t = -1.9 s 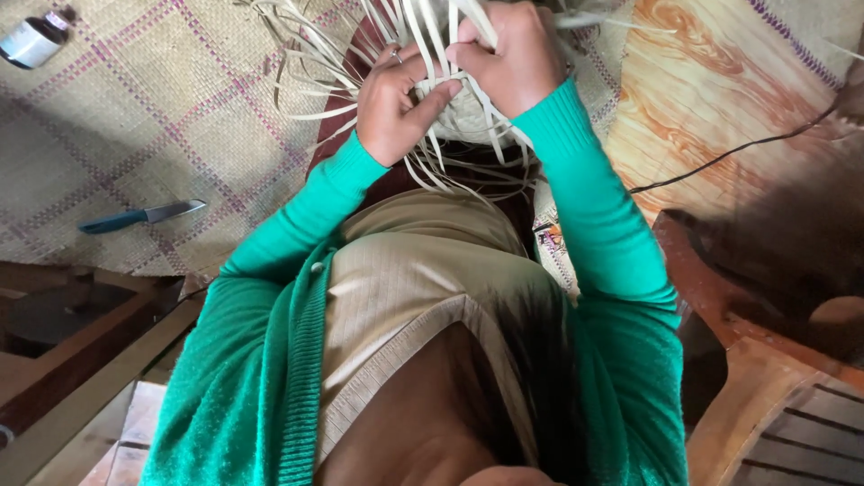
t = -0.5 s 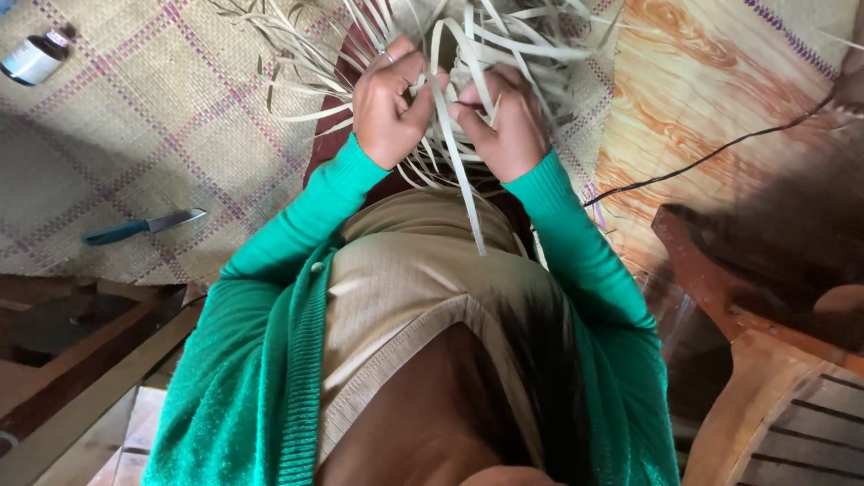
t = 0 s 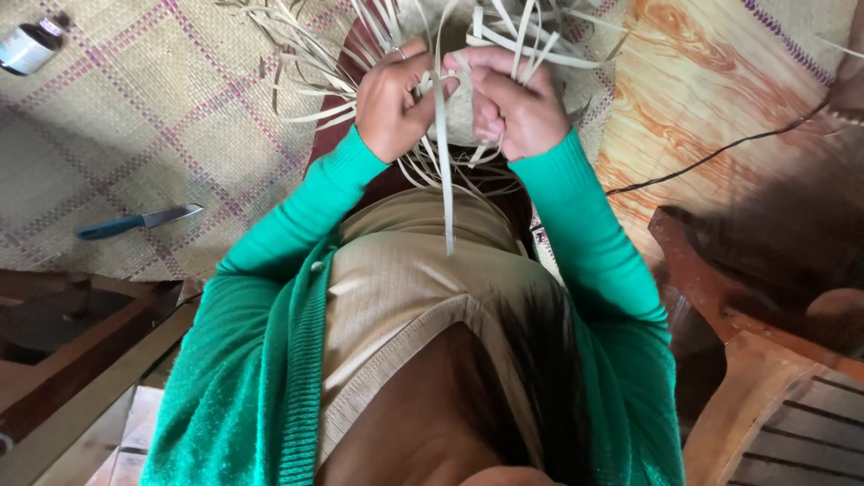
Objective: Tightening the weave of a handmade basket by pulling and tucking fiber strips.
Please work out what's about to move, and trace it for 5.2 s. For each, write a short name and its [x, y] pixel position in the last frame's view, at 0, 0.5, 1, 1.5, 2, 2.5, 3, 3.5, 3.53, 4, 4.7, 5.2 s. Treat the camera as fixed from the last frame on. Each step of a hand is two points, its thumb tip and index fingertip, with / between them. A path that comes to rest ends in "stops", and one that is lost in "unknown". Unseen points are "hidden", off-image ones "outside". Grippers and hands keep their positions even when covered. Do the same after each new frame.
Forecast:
left hand: [449, 87]/[440, 74] [440, 66]/[431, 80] [451, 69]/[440, 76] [447, 69]/[445, 69] [450, 83]/[450, 73] [439, 82]/[426, 76] outside/[268, 46] [418, 72]/[417, 45] [416, 73]/[417, 55] [404, 78]/[409, 65] [399, 87]/[392, 68] [404, 85]/[414, 83]
right hand: [479, 76]/[456, 58] outside [474, 112]/[484, 91] [480, 94]/[491, 77] [324, 161]/[297, 134] [470, 62]/[455, 34] [477, 74]/[484, 47] [472, 77]/[475, 51] [476, 80]/[474, 51] [482, 91]/[474, 61] [473, 87]/[477, 67] [469, 84]/[474, 56]

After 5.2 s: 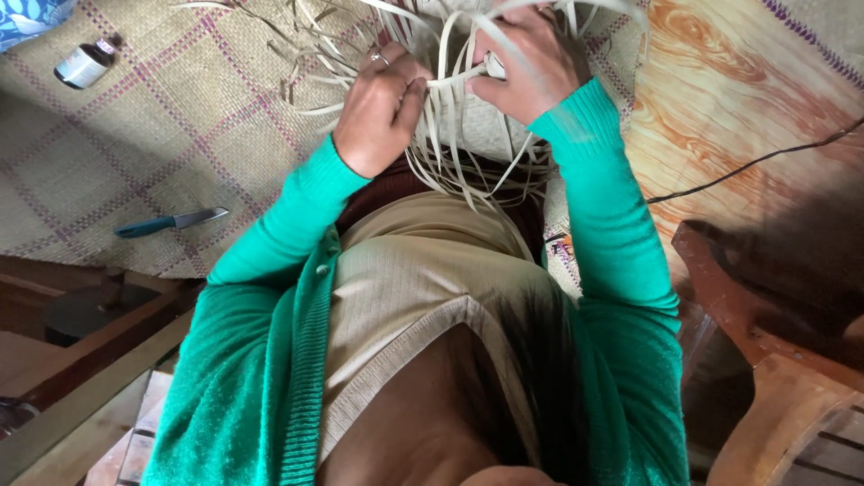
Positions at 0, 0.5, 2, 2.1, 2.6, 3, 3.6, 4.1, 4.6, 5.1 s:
left hand: [415, 88]/[424, 86] [430, 97]/[430, 102] [445, 103]/[441, 109] [445, 103]/[440, 109] [453, 107]/[451, 94] [445, 108]/[446, 104] [445, 98]/[427, 106] [452, 112]/[444, 113] [448, 110]/[450, 72] [462, 111]/[448, 104]
right hand: [480, 87]/[485, 59] [491, 85]/[496, 29] [510, 105]/[500, 95] [478, 122]/[475, 112] [476, 95]/[461, 87] [468, 86]/[464, 66] [448, 133]/[465, 144] [478, 135]/[471, 131] [467, 139]/[458, 127] [486, 107]/[471, 90]

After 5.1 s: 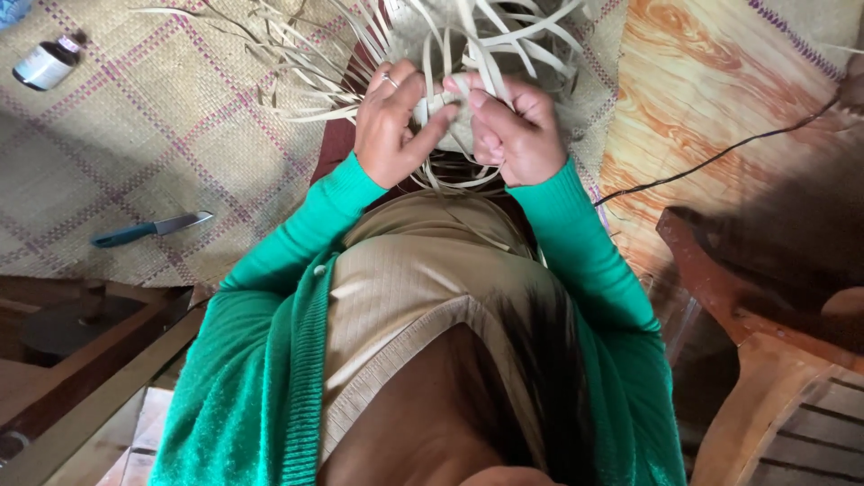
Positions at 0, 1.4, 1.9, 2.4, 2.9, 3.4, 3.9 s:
partly woven straw basket with loose strips: [448, 78] [444, 77] [447, 77] [454, 78] [443, 68] [442, 56] [423, 59]
left hand: [449, 107]/[435, 101] [435, 99]/[438, 97] [445, 91]/[431, 85] [447, 105]/[442, 92] [428, 78]/[424, 41] [441, 74]/[431, 71] [406, 84]/[426, 58]
right hand: [473, 103]/[457, 86] [456, 138]/[451, 117] [469, 119]/[470, 107] [482, 63]/[475, 44] unknown

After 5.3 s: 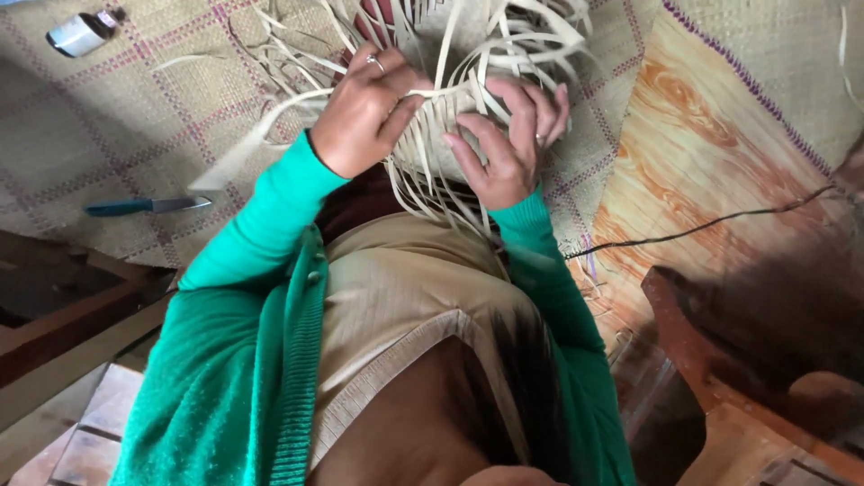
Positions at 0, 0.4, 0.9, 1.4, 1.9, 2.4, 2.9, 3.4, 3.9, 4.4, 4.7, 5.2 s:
partly woven straw basket with loose strips: [452, 88] [454, 91] [456, 95] [460, 96] [465, 94] [484, 76] [474, 71] [462, 55] [470, 52] [471, 61] [475, 63] [472, 69]
left hand: [416, 100]/[425, 87] [402, 106]/[415, 89] [404, 107]/[397, 99] [412, 97]/[402, 104] [422, 106]/[413, 112] [528, 117]/[525, 116] [416, 98]/[419, 98] [432, 112]/[429, 111] [432, 115]/[432, 117] [441, 112]/[440, 115] [434, 114]/[441, 111] [431, 111]/[441, 109]
right hand: [443, 132]/[459, 123] [427, 154]/[446, 132] [417, 160]/[443, 128] [420, 158]/[444, 127] [465, 134]/[489, 115] [496, 144]/[559, 107] [525, 178]/[546, 142] [457, 124]/[451, 99] [538, 74]/outside [464, 108]/[464, 78] [461, 98]/[460, 92] [447, 150]/[467, 81]

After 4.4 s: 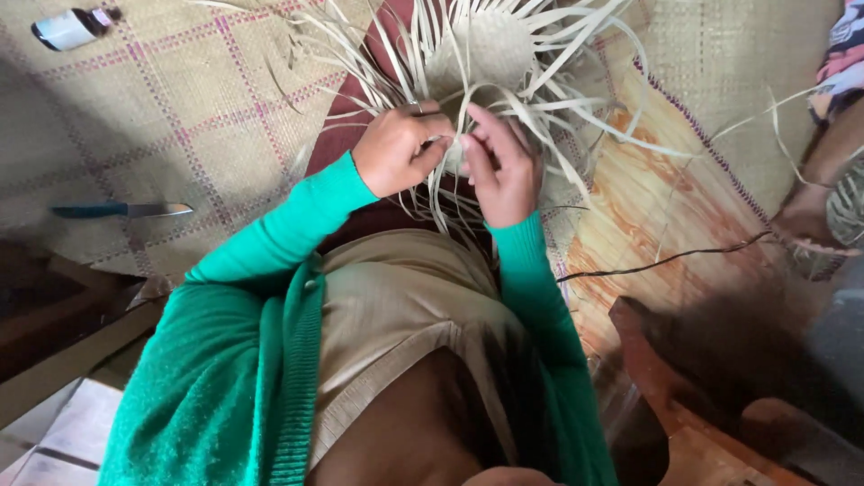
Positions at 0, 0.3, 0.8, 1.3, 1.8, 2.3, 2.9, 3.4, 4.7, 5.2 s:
right hand: [467, 141]/[468, 115] [464, 132]/[463, 127] [452, 178]/[476, 118] [444, 179]/[443, 160] [435, 194]/[432, 184] [448, 177]/[456, 169] [449, 159]/[452, 160] [458, 162]/[469, 157] [479, 156]/[476, 147] [452, 180]/[454, 170]

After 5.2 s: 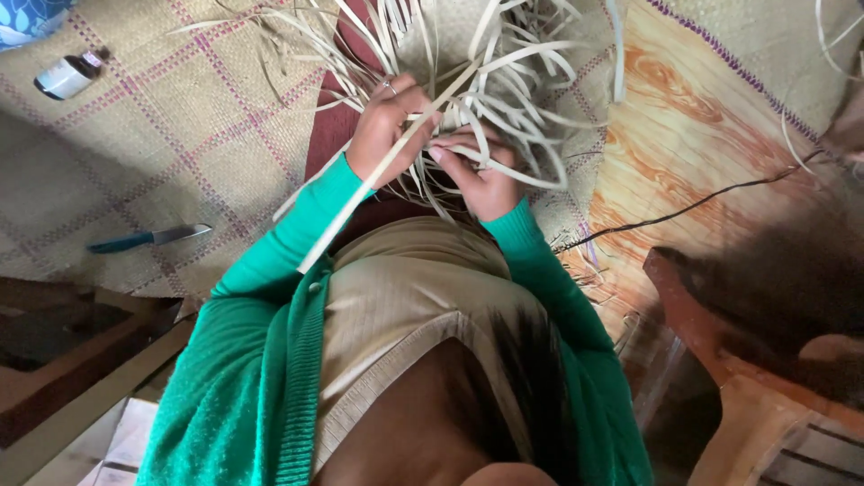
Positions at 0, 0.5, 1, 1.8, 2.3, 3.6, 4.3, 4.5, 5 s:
left hand: [434, 119]/[432, 117] [440, 122]/[438, 120] [440, 126]/[433, 120] [433, 120]/[435, 108] [445, 114]/[440, 108] [449, 119]/[447, 103] [455, 104]/[449, 95] [456, 106]/[454, 101] [453, 99]/[452, 95]
right hand: [440, 154]/[440, 143] [452, 147]/[448, 146] [469, 131]/[459, 122] [462, 136]/[464, 128] [464, 151]/[454, 132] [532, 98]/[530, 80] [526, 149]/[527, 139] [468, 130]/[485, 114] [650, 64]/[665, 51]

